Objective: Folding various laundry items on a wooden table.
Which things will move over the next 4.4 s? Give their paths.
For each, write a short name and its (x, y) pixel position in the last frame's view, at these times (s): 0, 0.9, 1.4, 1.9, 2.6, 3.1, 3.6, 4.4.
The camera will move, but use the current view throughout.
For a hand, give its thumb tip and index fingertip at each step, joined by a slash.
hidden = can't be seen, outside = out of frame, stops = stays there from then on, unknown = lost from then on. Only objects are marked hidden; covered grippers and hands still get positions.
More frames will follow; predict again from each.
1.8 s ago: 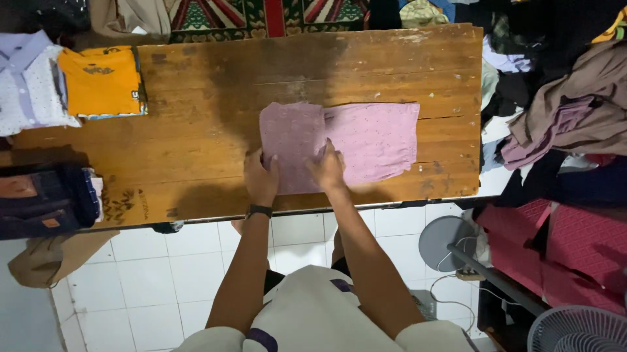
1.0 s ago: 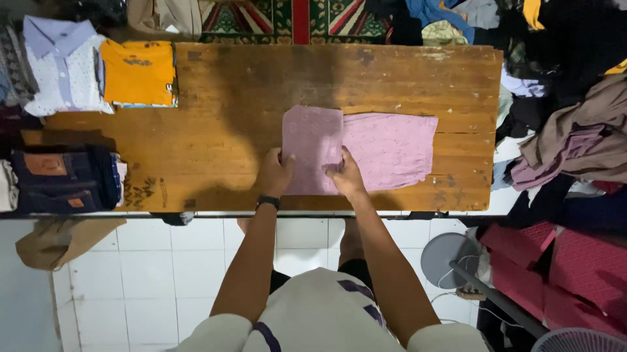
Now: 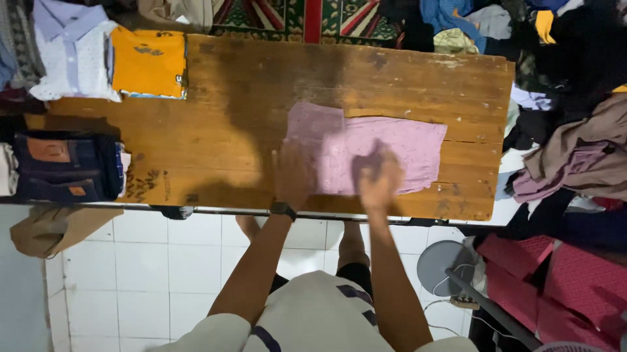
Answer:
pink patterned garment: (362, 152) (345, 146) (330, 146) (336, 147) (320, 139) (317, 141) (318, 139) (318, 136)
left hand: (310, 163)/(302, 141) (339, 189)/(341, 160) (360, 174)/(346, 154) (354, 179)/(343, 181) (311, 148)/(302, 148) (303, 134)/(301, 138) (293, 117)/(292, 118) (301, 152)/(289, 137)
right hand: (366, 164)/(387, 147) (349, 179)/(360, 163) (381, 137)/(386, 105) (373, 132)/(383, 115) (318, 168)/(319, 152) (314, 162)/(324, 132) (313, 162)/(326, 123) (314, 154)/(327, 125)

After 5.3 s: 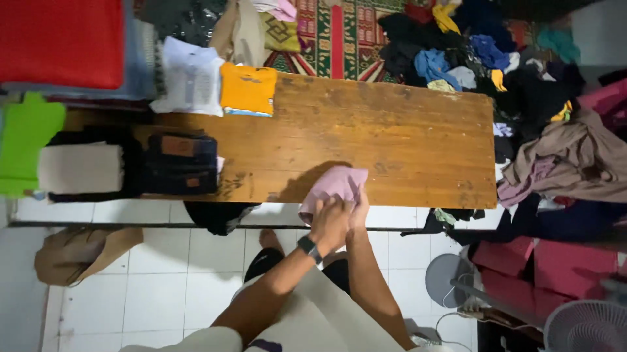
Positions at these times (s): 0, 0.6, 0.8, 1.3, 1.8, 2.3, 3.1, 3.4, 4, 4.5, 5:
pink patterned garment: (334, 191) (264, 185) (197, 212) (73, 235) (67, 222) (43, 146) (75, 54) (39, 39) (57, 36) (51, 44) (48, 51)
left hand: (350, 223)/(347, 207) (192, 226)/(196, 209) (158, 241)/(170, 218) (31, 242)/(71, 228) (32, 260)/(41, 232) outside/(13, 123) (49, 65)/(40, 47) (46, 41)/(24, 14) (74, 57)/(55, 26) (70, 61)/(49, 26) (60, 172)/(34, 145)
right hand: (365, 182)/(348, 173) (310, 199)/(283, 163) (261, 209)/(239, 171) (149, 192)/(117, 167) (131, 179)/(120, 178) (102, 154)/(101, 126) (119, 78)/(131, 74) (70, 49)/(68, 15) (73, 57)/(83, 28) (69, 57)/(76, 29) (100, 153)/(101, 128)

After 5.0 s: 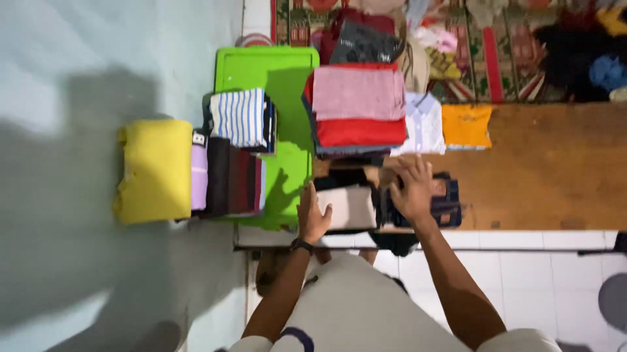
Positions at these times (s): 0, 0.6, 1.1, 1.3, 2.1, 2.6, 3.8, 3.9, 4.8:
left hand: (332, 203)/(312, 180) (398, 250)/(394, 229) (511, 284)/(508, 265) (549, 283)/(547, 265) outside outside outside outside outside
right hand: (391, 186)/(396, 163) (461, 272)/(458, 262) outside/(604, 342) outside outside outside outside outside outside

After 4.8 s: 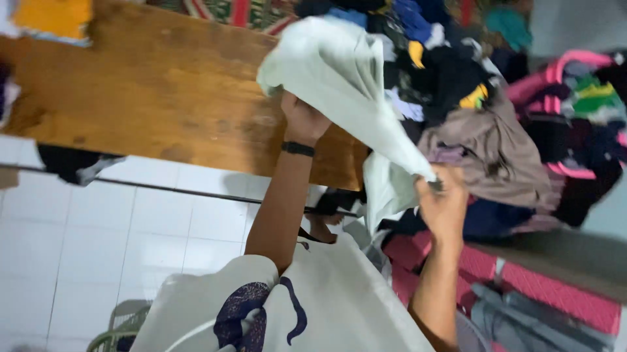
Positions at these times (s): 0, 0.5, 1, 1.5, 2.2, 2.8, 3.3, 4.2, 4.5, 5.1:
light green garment: (353, 103) (263, 89) (271, 159) (297, 143) (321, 163) (344, 173) (366, 105) (316, 155) (307, 197) (279, 171)
left hand: (292, 76)/(319, 61) (211, 117)/(214, 87) (275, 171)/(277, 167) (327, 193)/(322, 175) (285, 151)/(286, 139) (368, 305)/(394, 306) (357, 188)/(348, 135) (306, 180)/(301, 165) (254, 298)/(276, 275) (230, 245)/(243, 236)
right hand: (422, 180)/(424, 171) (403, 28)/(402, 15) (294, 159)/(297, 160) (315, 175)/(316, 177) (351, 166)/(352, 162) (309, 143)/(313, 135) (360, 159)/(363, 149) (346, 220)/(350, 209) (298, 214)/(303, 202) (277, 211)/(281, 194)

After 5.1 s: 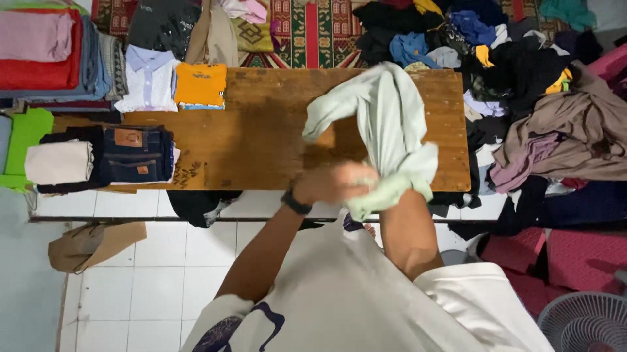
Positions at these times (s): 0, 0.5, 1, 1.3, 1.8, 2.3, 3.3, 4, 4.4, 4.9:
light green garment: (387, 137) (394, 136) (401, 143) (399, 144) (366, 141) (381, 141) (370, 142) (367, 143) (363, 150) (371, 139)
left hand: (370, 186)/(377, 181) (386, 132)/(370, 129) (401, 191)/(386, 186) (399, 193)/(387, 186) (345, 122)/(343, 107) (335, 121)/(334, 106) (219, 129)/(228, 123) (191, 111)/(189, 101) (352, 150)/(348, 132) (341, 166)/(334, 146)
right hand: (383, 177)/(384, 163) (393, 180)/(393, 165) (383, 181)/(383, 166) (355, 158)/(355, 141) (339, 146)/(337, 128) (429, 159)/(415, 144) (561, 111)/(569, 95) (562, 110)/(571, 102) (369, 95)/(343, 107) (349, 154)/(343, 150)

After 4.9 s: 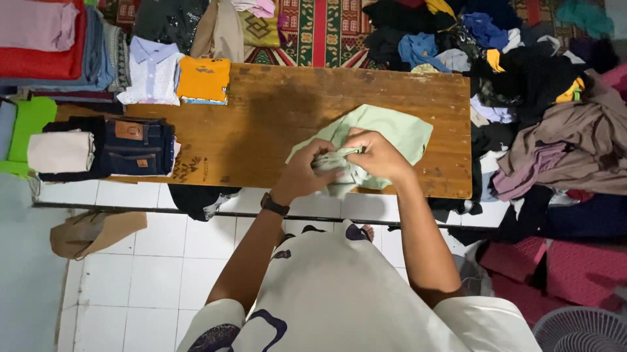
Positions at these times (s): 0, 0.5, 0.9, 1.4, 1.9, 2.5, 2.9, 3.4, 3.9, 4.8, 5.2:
light green garment: (370, 145) (342, 130) (351, 120) (353, 124) (359, 137) (362, 132) (362, 124) (357, 124) (356, 121) (363, 120) (362, 130)
left hand: (340, 171)/(333, 151) (269, 110)/(257, 107) (283, 77)/(274, 64) (281, 59)/(262, 62) (292, 99)/(283, 94) (297, 96)/(300, 86) (285, 90)/(278, 86) (255, 67)/(243, 78) (274, 73)/(269, 73) (248, 60)/(255, 63) (272, 117)/(273, 117)
right hand: (348, 159)/(342, 155) (411, 126)/(411, 102) (413, 80)/(412, 69) (410, 54)/(416, 45) (416, 74)/(409, 54) (415, 63)/(423, 54) (424, 67)/(428, 55) (410, 78)/(410, 67) (424, 61)/(426, 56) (438, 60)/(442, 52) (419, 100)/(428, 89)

